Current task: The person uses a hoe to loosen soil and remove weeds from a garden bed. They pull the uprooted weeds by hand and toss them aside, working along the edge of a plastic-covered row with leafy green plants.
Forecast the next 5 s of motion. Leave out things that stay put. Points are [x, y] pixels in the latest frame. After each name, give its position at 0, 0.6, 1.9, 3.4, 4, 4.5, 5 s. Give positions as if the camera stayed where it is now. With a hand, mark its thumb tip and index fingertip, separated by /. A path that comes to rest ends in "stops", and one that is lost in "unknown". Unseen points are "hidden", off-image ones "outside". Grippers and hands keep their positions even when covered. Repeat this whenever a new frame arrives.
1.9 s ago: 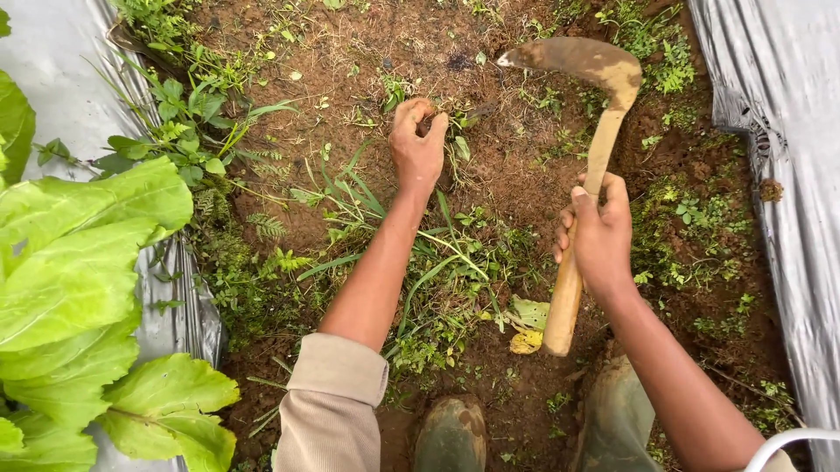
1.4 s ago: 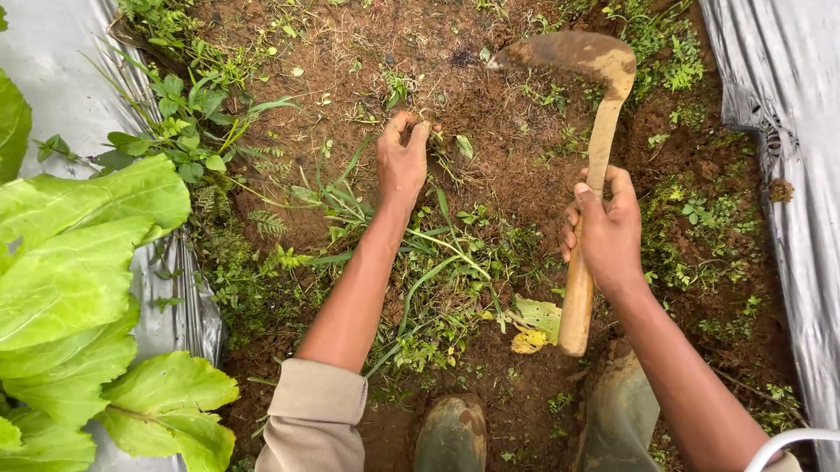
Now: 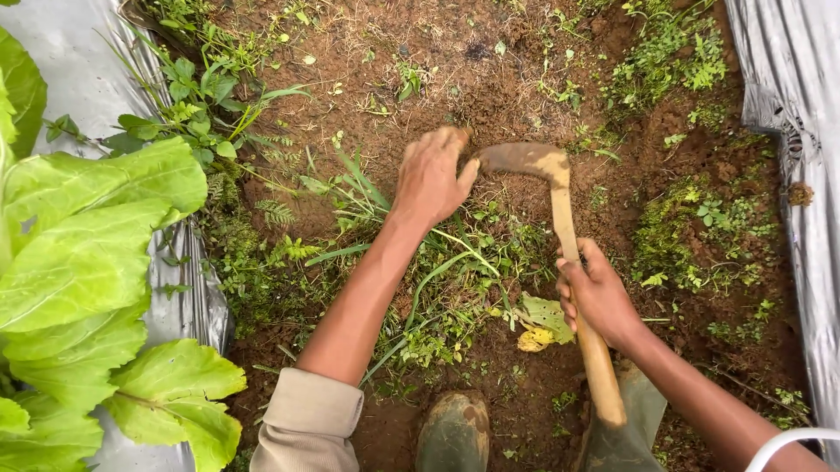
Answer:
sickle-shaped hoe with wooden handle: [566, 236] [603, 126] [511, 182] [546, 150] [534, 110] [538, 120] [511, 91]
left hand: [472, 160]/[463, 149] [434, 102]/[415, 75] [377, 83]/[377, 82] [402, 74]/[417, 95] [395, 149]/[398, 148] [408, 148]/[369, 140] [371, 71]/[371, 83]
right hand: [565, 263]/[558, 253] [577, 151]/[576, 144] [510, 197]/[506, 202] [525, 183]/[526, 180] [518, 134]/[520, 120] [523, 147]/[524, 132] [502, 115]/[500, 109]

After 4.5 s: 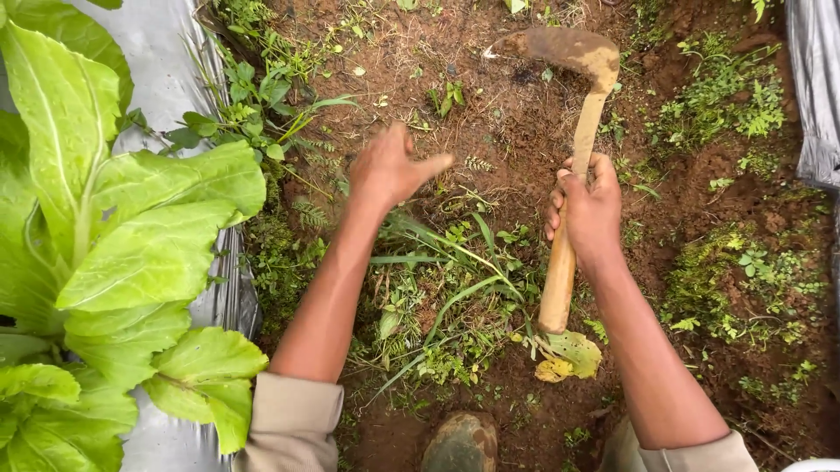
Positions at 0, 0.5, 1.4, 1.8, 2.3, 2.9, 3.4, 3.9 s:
sickle-shaped hoe with wooden handle: [583, 151] [558, 120] [583, 101] [571, 75] [612, 101] [547, 224] [562, 134] [526, 159]
left hand: [449, 165]/[411, 154] [418, 85]/[416, 97] [450, 113]/[432, 94] [434, 130]/[435, 137] [425, 226]/[417, 242] [436, 240]/[412, 206] [427, 146]/[395, 137] [413, 168]/[416, 177]
right hand: [564, 175]/[567, 160] [546, 142]/[544, 136] [568, 131]/[570, 111] [562, 97]/[557, 83] [603, 123]/[598, 116] [554, 242]/[547, 229] [560, 158]/[554, 147] [528, 181]/[523, 173]

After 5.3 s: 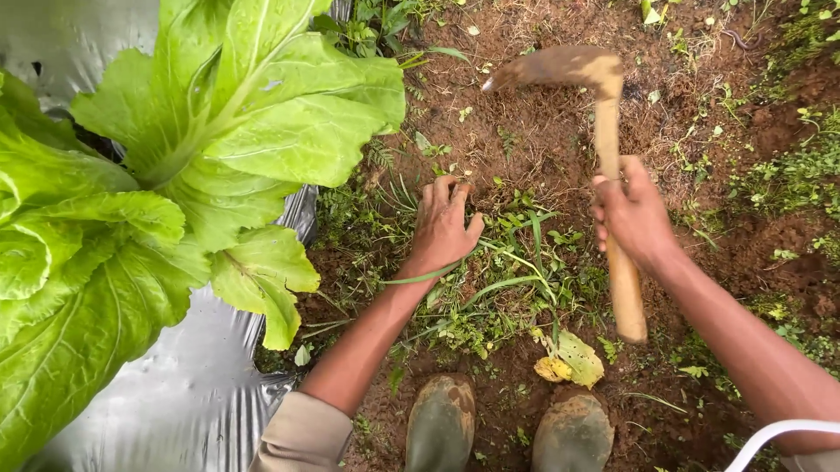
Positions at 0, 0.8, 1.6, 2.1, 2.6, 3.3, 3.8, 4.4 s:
sickle-shaped hoe with wooden handle: [608, 160] [622, 162] [603, 237] [627, 214] [637, 192] [602, 243] [609, 202] [564, 172]
left hand: [479, 215]/[468, 190] [472, 203]/[455, 181] [439, 181]/[446, 167] [445, 188]/[449, 157] [475, 208]/[470, 224] [500, 235]/[505, 201] [496, 241]/[483, 244] [397, 177]/[406, 193]
right hand: [600, 186]/[596, 185] [613, 188]/[608, 189] [612, 257]/[602, 245] [630, 241]/[629, 245] [636, 210]/[628, 209] [611, 261]/[606, 234] [623, 225]/[617, 227] [563, 189]/[561, 189]

